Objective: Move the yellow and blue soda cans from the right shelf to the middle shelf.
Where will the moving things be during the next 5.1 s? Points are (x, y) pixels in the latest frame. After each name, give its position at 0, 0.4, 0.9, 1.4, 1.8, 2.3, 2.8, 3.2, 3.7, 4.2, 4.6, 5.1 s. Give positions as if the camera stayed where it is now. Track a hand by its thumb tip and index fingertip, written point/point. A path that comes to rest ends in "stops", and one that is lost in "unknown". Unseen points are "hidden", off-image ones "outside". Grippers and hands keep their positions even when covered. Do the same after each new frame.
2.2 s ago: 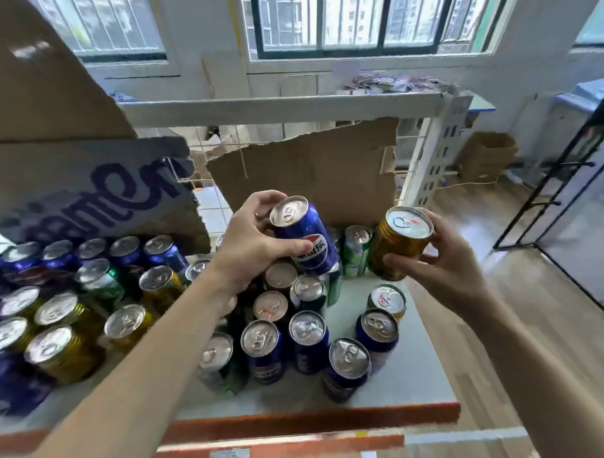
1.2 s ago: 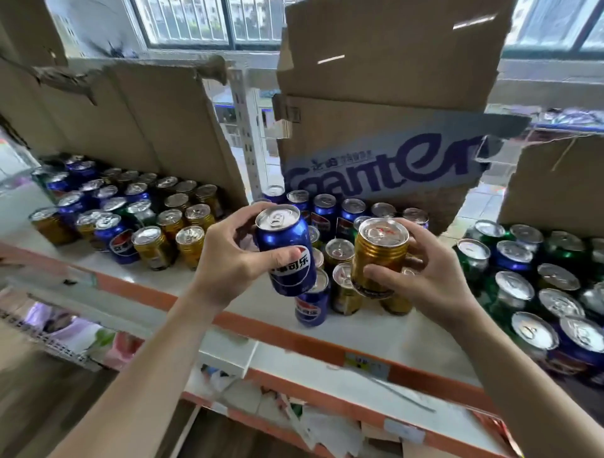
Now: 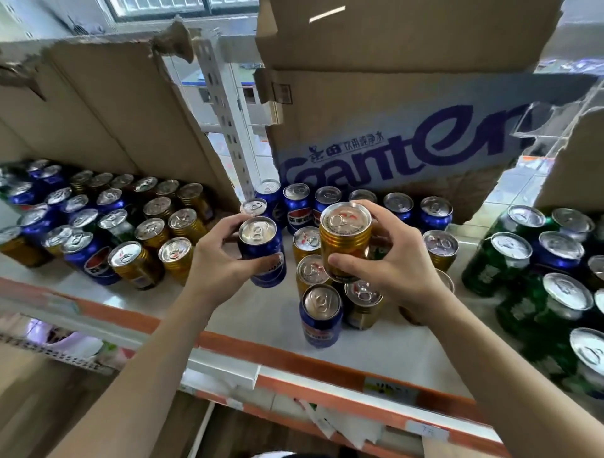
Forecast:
blue Pepsi can: (261, 251) (279, 262) (292, 260) stops
gold drink can: (345, 240) (332, 232) (276, 226) (156, 244) (94, 250) (18, 228) (31, 256) (67, 267) stops
left hand: (279, 258)/(255, 216) (285, 274)/(271, 237) (236, 255)/(229, 222) (92, 250)/(96, 222) (29, 262)/(33, 235) outside outside outside outside outside outside (18, 204)/(9, 180)
right hand: (330, 261)/(346, 202) (318, 248)/(331, 200) (252, 245)/(282, 192) (123, 265)/(159, 211) (48, 271)/(98, 219) outside/(19, 190) outside/(44, 235) (37, 281)/(79, 252) outside/(26, 195) outside outside/(10, 160) (7, 208)/(33, 181)

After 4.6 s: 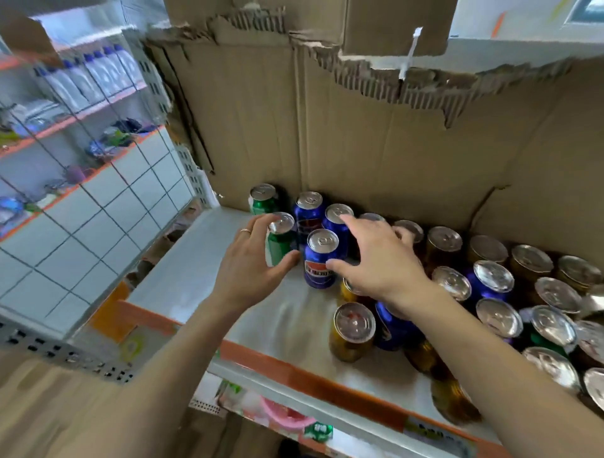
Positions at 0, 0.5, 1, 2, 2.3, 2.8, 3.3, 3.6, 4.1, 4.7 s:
green drink can: (281, 240) (279, 236) (296, 213) outside outside outside outside outside outside hidden
blue Pepsi can: (321, 258) (315, 255) (367, 227) outside hidden outside outside outside outside outside
left hand: (295, 253)/(275, 216) (291, 255)/(278, 221) (309, 235)/(297, 190) outside outside outside outside outside outside unknown
right hand: (325, 256)/(343, 208) (302, 267)/(329, 229) (346, 241)/(375, 203) outside unknown

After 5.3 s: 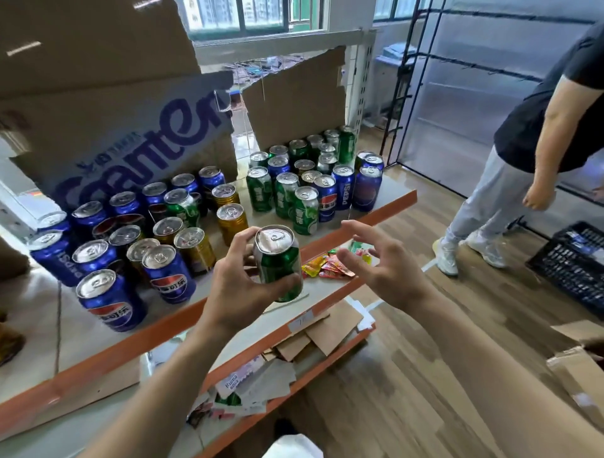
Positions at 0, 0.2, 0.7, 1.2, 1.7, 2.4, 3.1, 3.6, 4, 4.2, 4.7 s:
green drink can: (278, 263) (284, 236) (274, 207) (278, 209) stops
blue Pepsi can: (278, 170) (278, 170) (278, 170) (278, 170) (278, 170) (278, 170) (282, 166) (281, 156) (276, 120) (279, 120) (273, 141)
gold drink can: (304, 170) (304, 170) (304, 170) (304, 170) (304, 170) (304, 170) (300, 166) (298, 162) (307, 117) (311, 113) (303, 136)
left hand: (298, 281)/(263, 228) (301, 252)/(271, 207) (289, 218)/(264, 188) (296, 218)/(268, 195) (301, 185)/(278, 165) (288, 158)/(273, 142) (290, 171)/(267, 161) (291, 164)/(273, 149) (283, 126)/(264, 105) (285, 124)/(264, 105) (275, 133)/(250, 125)
right hand: (339, 251)/(342, 218) (336, 226)/(340, 199) (319, 198)/(320, 176) (333, 172)/(326, 151) (334, 161)/(323, 143) (312, 157)/(301, 142) (303, 169)/(307, 161) (302, 168)/(299, 160) (308, 118)/(302, 94) (311, 112)/(308, 91) (309, 129)/(293, 109)

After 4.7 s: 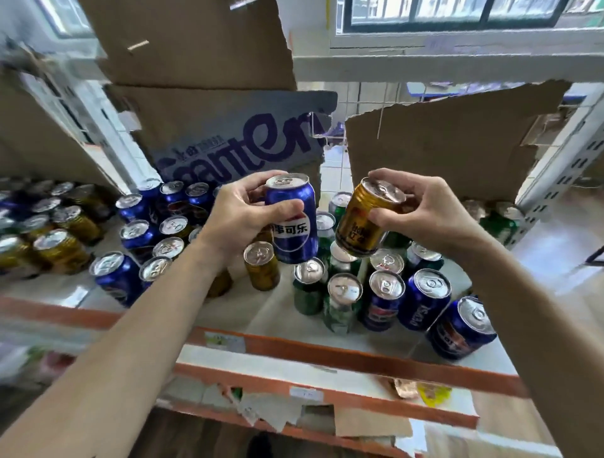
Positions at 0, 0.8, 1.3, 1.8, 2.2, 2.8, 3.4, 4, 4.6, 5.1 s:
blue Pepsi can: (292, 217) (61, 257) outside (19, 250) (70, 245) (109, 244) (112, 244) stops
gold drink can: (367, 216) (159, 248) (86, 254) (85, 236) (96, 227) (106, 221) (9, 226) outside (9, 273) (11, 274)
left hand: (297, 208)/(289, 178) (35, 235)/(53, 220) outside (2, 240)/outside (56, 235)/(55, 216) (101, 244)/(92, 219) outside outside outside outside
right hand: (371, 215)/(368, 175) (143, 249)/(157, 205) (54, 253)/(92, 214) (60, 235)/(89, 199) (80, 227)/(93, 194) (87, 222)/(108, 191) outside/(8, 196) outside outside/(18, 250) outside/(7, 249)

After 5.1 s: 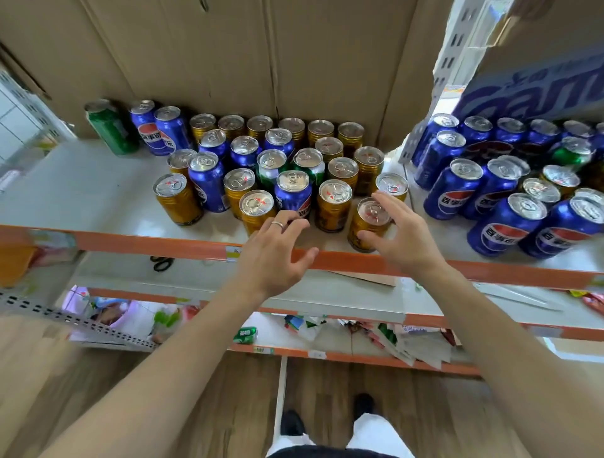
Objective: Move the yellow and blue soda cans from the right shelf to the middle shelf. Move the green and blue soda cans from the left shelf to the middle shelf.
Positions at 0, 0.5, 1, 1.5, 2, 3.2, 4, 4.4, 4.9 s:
green drink can: (111, 127) (111, 127) (111, 127) (111, 127) (111, 127) (111, 127) (105, 130) (78, 113) (37, 87)
blue Pepsi can: (149, 128) (149, 128) (149, 128) (149, 128) (149, 128) (149, 128) (123, 116) (116, 103) (101, 88)
left hand: (315, 248)/(305, 227) (305, 244)/(296, 218) (251, 254)/(235, 225) (119, 226)/(121, 198) (65, 212)/(82, 185) (93, 135)/(78, 117) (109, 145)/(98, 123) (84, 126)/(72, 100) (15, 69)/(42, 70)
right hand: (362, 235)/(374, 193) (357, 242)/(365, 200) (303, 249)/(309, 204) (219, 216)/(248, 180) (138, 209)/(179, 175) (119, 123)/(139, 96) (99, 115)/(127, 96) (89, 107)/(116, 73) (77, 69)/(88, 54)

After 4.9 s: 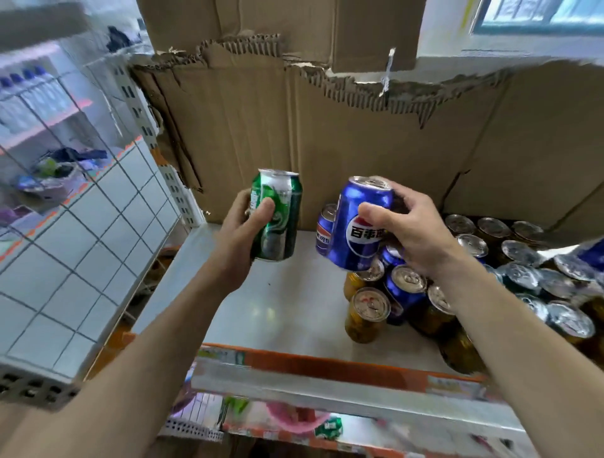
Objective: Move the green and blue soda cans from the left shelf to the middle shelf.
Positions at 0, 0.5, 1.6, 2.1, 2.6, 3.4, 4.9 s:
green drink can: (275, 214) (298, 250) outside outside outside outside outside
blue Pepsi can: (360, 223) (428, 268) outside outside outside outside outside
left hand: (272, 203)/(275, 195) (279, 248)/(313, 239) outside outside outside outside outside
right hand: (357, 211)/(354, 189) (430, 247)/(421, 221) outside outside outside outside outside

